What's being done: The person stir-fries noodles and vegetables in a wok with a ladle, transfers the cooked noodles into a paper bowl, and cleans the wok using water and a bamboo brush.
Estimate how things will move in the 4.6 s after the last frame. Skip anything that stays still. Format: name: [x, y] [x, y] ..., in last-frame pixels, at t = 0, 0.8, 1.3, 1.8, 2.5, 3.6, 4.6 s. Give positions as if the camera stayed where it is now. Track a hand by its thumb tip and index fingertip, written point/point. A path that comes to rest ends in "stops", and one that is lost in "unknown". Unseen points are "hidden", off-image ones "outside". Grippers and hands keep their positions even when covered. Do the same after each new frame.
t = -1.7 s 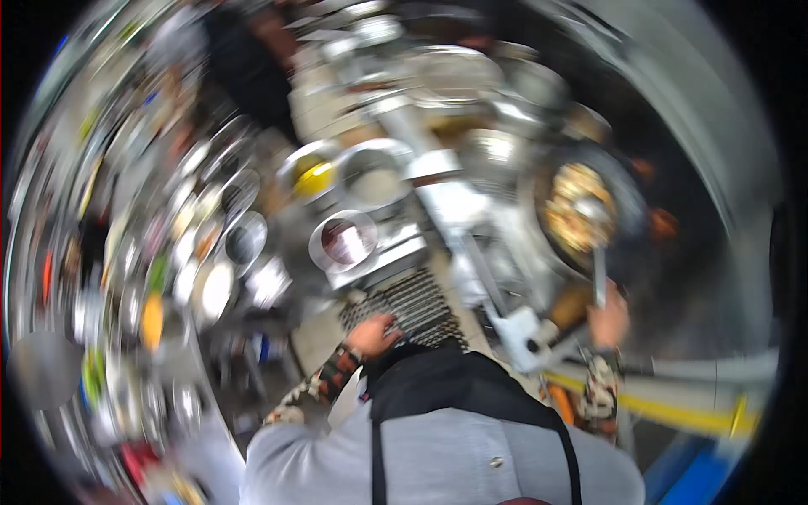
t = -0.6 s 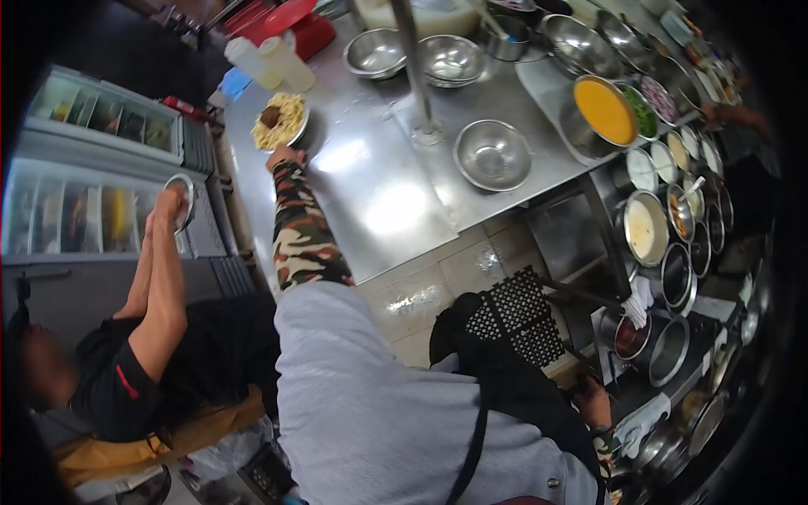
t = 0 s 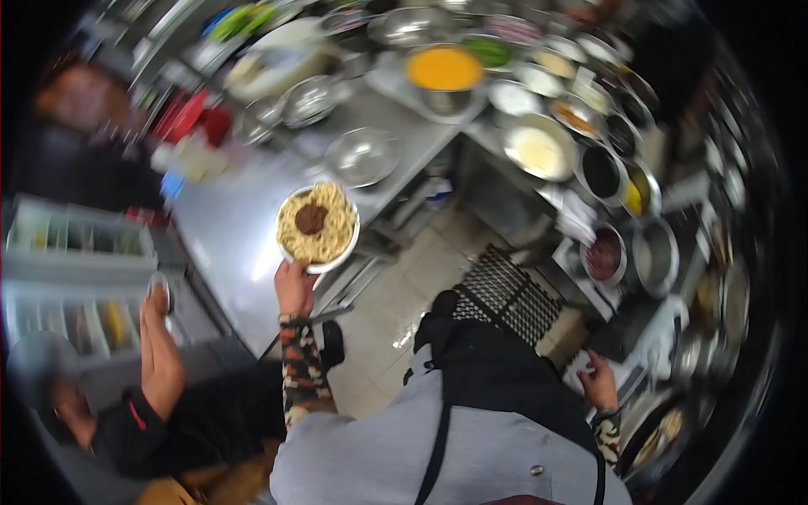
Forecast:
long metal ladle: hidden [641, 479] [637, 498] [659, 479] [695, 431] [688, 433] [662, 454]
steel bowl: [317, 229] [710, 446] [718, 458] [675, 362] [295, 104] hidden hidden
steel bowl: [362, 157] [362, 157] [362, 157] [362, 157] [362, 157] [310, 107] hidden
yellow noodles: [316, 223] [698, 411] [664, 427] stops
left hand: [303, 261]/[305, 253] [703, 411]/[701, 410] [710, 434]/[712, 433] [599, 283]/[597, 284] [300, 132]/[290, 129] [312, 140]/[294, 145] [653, 361]/[661, 347]
right hand: [582, 377]/[592, 355] [610, 495]/[613, 494] outside [641, 481]/[639, 479] [685, 427]/[678, 434] [672, 432]/[666, 437] [637, 468]/[639, 470]

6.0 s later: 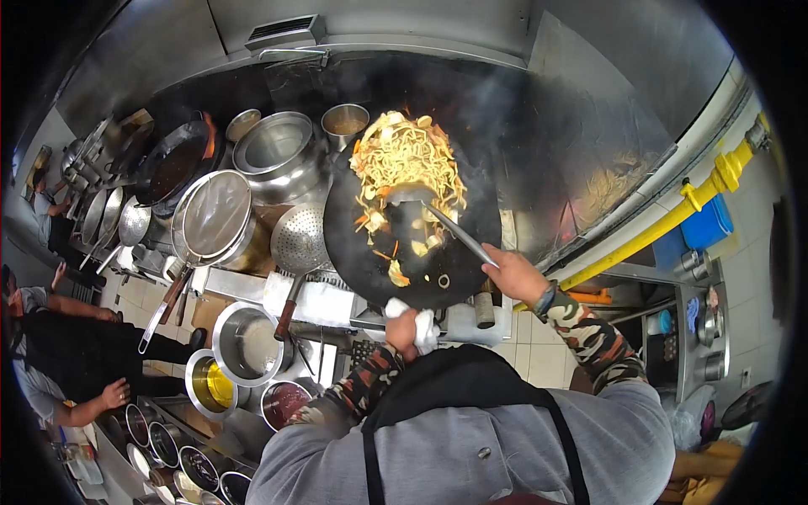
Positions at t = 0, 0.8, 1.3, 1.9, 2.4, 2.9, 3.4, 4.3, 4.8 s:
long metal ladle: [448, 225] [451, 235] [454, 218] [455, 215] [457, 200] [435, 206] [447, 213] [442, 205] [446, 224]
black wok: [412, 222] [405, 193] [405, 216] [405, 221] [405, 220] [407, 185] [401, 180] [406, 180] [414, 197]
yellow noodles: [405, 162] [403, 177] [407, 157] [407, 160] [404, 159] [397, 189] [399, 181] [405, 182] [412, 191]
white cloth: [417, 324] [405, 277] [407, 322] [412, 322] [409, 322] [410, 252] [397, 254] [402, 260] [414, 280]
left hand: [413, 299]/[420, 300] [405, 269]/[417, 273] [411, 309]/[413, 307] [414, 296]/[422, 300] [410, 306]/[413, 306] [409, 246]/[414, 250] [402, 241]/[407, 252] [395, 242]/[410, 247] [417, 273]/[424, 278]
right hand: [487, 269]/[487, 248] [496, 278]/[495, 256] [498, 266]/[498, 243] [498, 263]/[499, 242] [500, 248]/[498, 226] [469, 242]/[468, 226] [477, 253]/[477, 230] [467, 246]/[469, 228] [489, 269]/[486, 247]

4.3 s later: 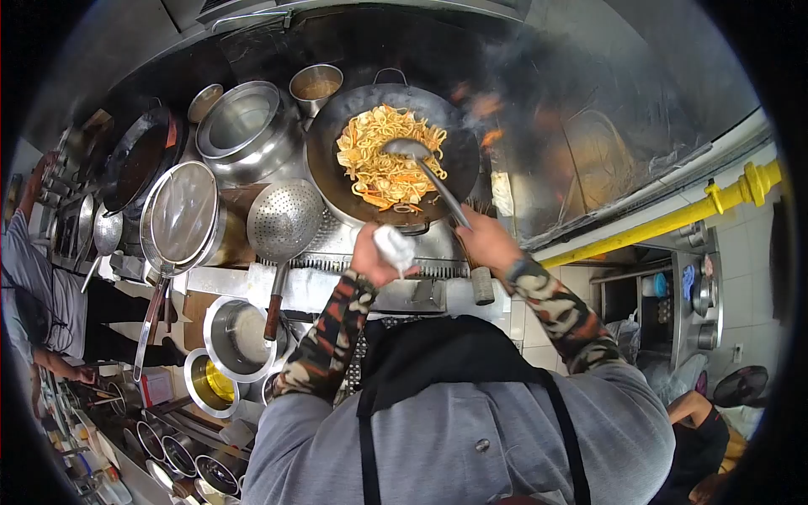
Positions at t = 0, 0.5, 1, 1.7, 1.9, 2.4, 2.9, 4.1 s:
long metal ladle: [436, 182] [443, 209] [444, 202] [480, 242] [452, 200] [432, 180] [450, 179] [378, 241]
black wok: [393, 154] [402, 172] [398, 191] [396, 162] [397, 156] stops
yellow noodles: [390, 154] [397, 161] [389, 149] [390, 173] [391, 161] [385, 158] [381, 163] [394, 153]
white cloth: [394, 247] [407, 263] [410, 296] [400, 243] [405, 231] [335, 261] [318, 284] [324, 276]
left hand: [384, 227]/[402, 232] [411, 259]/[420, 265] [415, 284]/[424, 282] [405, 235]/[407, 241] [407, 224]/[411, 232] [353, 263]/[335, 271] [345, 309]/[293, 300] [183, 488]/[186, 503]
right hand: [467, 230]/[468, 208] [494, 261]/[490, 233] [490, 258]/[488, 229] [541, 294]/[534, 264] [497, 253]/[494, 230] [454, 205]/[453, 210] [483, 206]/[481, 212] [416, 277]/[423, 280]

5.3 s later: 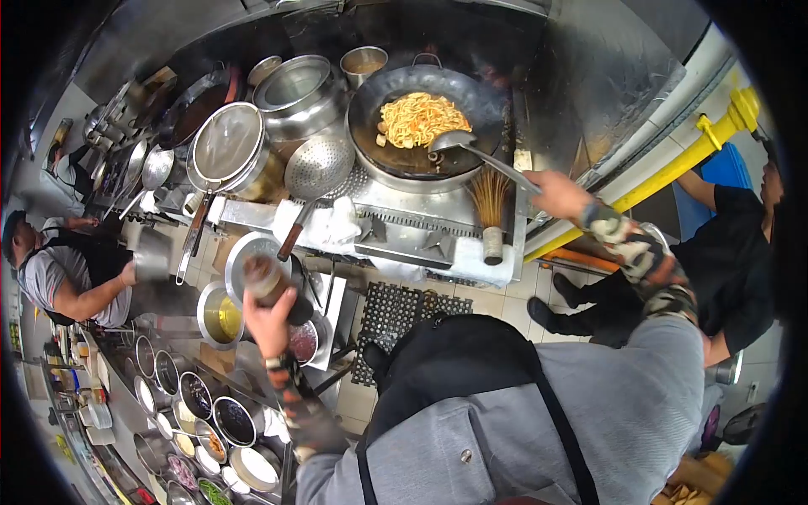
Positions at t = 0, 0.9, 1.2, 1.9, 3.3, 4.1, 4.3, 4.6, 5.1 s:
long metal ladle: [486, 158] [482, 114] [486, 113] [430, 145] [477, 109] [478, 152] [482, 173] [470, 141] [470, 159]
black wok: [427, 121] [427, 121] [427, 121] [427, 121] [427, 121] [434, 131] [431, 127] [430, 141] [431, 130]
yellow noodles: [422, 120] [422, 120] [422, 120] [422, 120] [422, 120] [435, 132] [430, 133] [423, 93] [420, 124]
white cloth: [342, 221] [342, 221] [342, 221] [342, 221] [333, 225] [439, 197] [436, 191] [435, 238] [438, 202]
dark sauce squeeze bottle: [270, 285] [379, 117] [288, 230] [131, 429] hidden hidden hidden hidden hidden
left hand: [291, 295]/[271, 279] [395, 108]/[382, 107] [302, 231]/[284, 211] [131, 417]/[129, 429] [318, 219]/[339, 208] [444, 176]/[446, 182] [440, 174]/[442, 175] [432, 218]/[439, 220] [442, 187]/[443, 190]
right hand: [534, 198]/[525, 176] [514, 157]/[504, 150] [501, 154]/[498, 146] [452, 187]/[465, 157] [492, 142]/[493, 133] [533, 211]/[529, 184] [543, 222]/[534, 196] [513, 193]/[511, 167] [512, 198]/[507, 172]

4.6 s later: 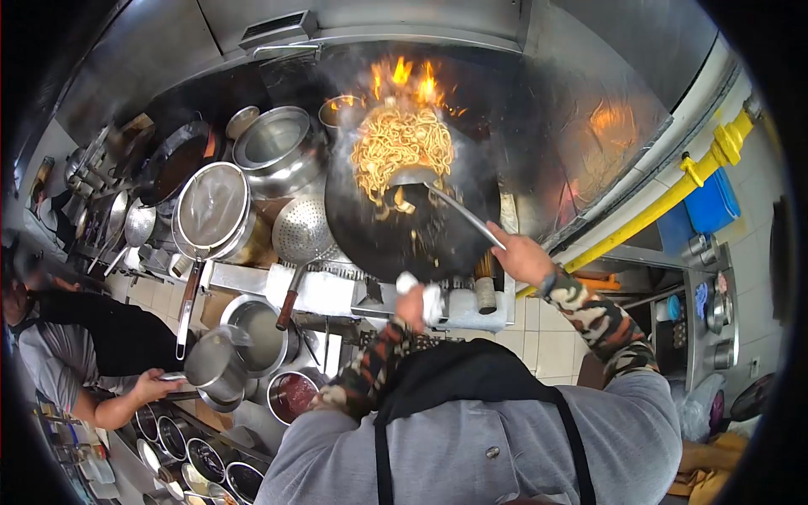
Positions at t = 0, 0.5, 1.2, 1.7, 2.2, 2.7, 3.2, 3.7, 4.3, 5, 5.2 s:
long metal ladle: [454, 206] [456, 224] [470, 238] [482, 239] [481, 194] [458, 177] [459, 231] [465, 233] [448, 225] [456, 198] [468, 232]
black wok: [412, 197] [412, 189] [409, 184] [405, 186] [405, 178] [403, 178] [411, 185] [407, 189] [407, 192] [411, 202] [404, 184]
yellow noodles: [401, 149] [402, 185] [404, 196] [395, 193] [391, 180] [388, 177] [395, 198] [405, 190] [397, 175] [400, 158] [391, 191]
white cloth: [425, 299] [426, 269] [416, 257] [408, 263] [415, 241] [413, 244] [425, 255] [410, 265] [415, 275] [419, 293] [407, 257]
left hand: [420, 281]/[428, 284] [429, 255]/[432, 259] [419, 243]/[421, 248] [414, 246]/[415, 253] [413, 229]/[423, 233] [413, 225]/[424, 232] [423, 240]/[434, 244] [415, 255]/[425, 259] [415, 266]/[425, 271] [420, 279]/[431, 284] [410, 246]/[419, 249]
right hand: [501, 256]/[497, 229] [500, 260]/[493, 233] [525, 278]/[518, 252] [543, 276]/[530, 246] [538, 227]/[524, 202] [469, 209]/[475, 201] [519, 270]/[508, 242] [529, 280]/[519, 250] [500, 267]/[493, 239] [508, 249]/[502, 220] [532, 274]/[522, 246]

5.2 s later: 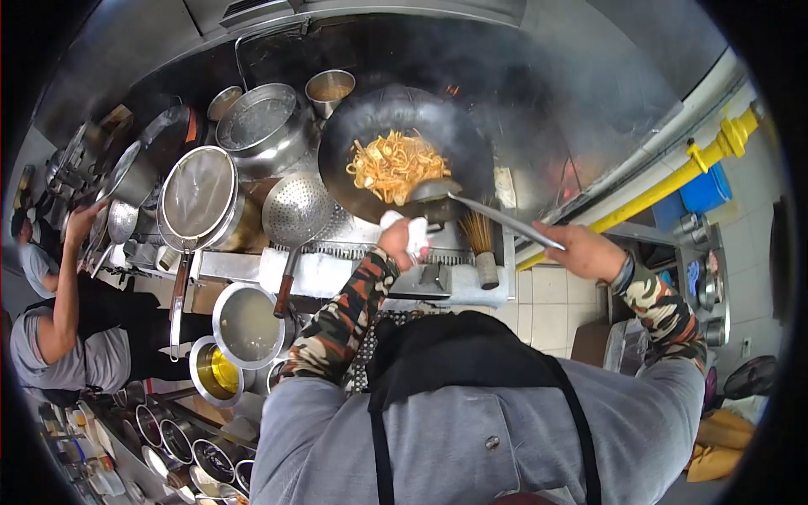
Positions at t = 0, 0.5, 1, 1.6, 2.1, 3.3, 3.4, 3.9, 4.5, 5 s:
long metal ladle: [480, 208] [462, 179] [455, 168] [451, 169] [458, 175] [452, 139] [447, 143] [413, 140] [456, 145] [418, 185]
black wok: [404, 158] [408, 180] [407, 187] [407, 160] [406, 171] [401, 150] stops
yellow noodles: [396, 165] [392, 138] [393, 135] [400, 134] [393, 149] [379, 152] [379, 152] [383, 156] [406, 162] [406, 162]
white cloth: [412, 235] [419, 277] [418, 287] [413, 253] [417, 269] [407, 217] [399, 230] [325, 262] [321, 276] [321, 276]
left hand: [414, 223]/[424, 226] [420, 264]/[432, 271] [417, 268]/[430, 275] [412, 244]/[425, 248] [421, 253]/[431, 257] [407, 207]/[416, 217] [399, 219]/[405, 228] [332, 265]/[302, 259] [357, 308]/[325, 302] [382, 495]/[370, 493]
right hand: [546, 252]/[534, 223] [519, 225]/[511, 195] [508, 221]/[503, 191] [501, 217]/[496, 188] [507, 223]/[501, 195] [466, 179]/[470, 166] [458, 179]/[463, 169] [437, 164]/[434, 163] [495, 188]/[488, 163] [449, 213]/[441, 192]

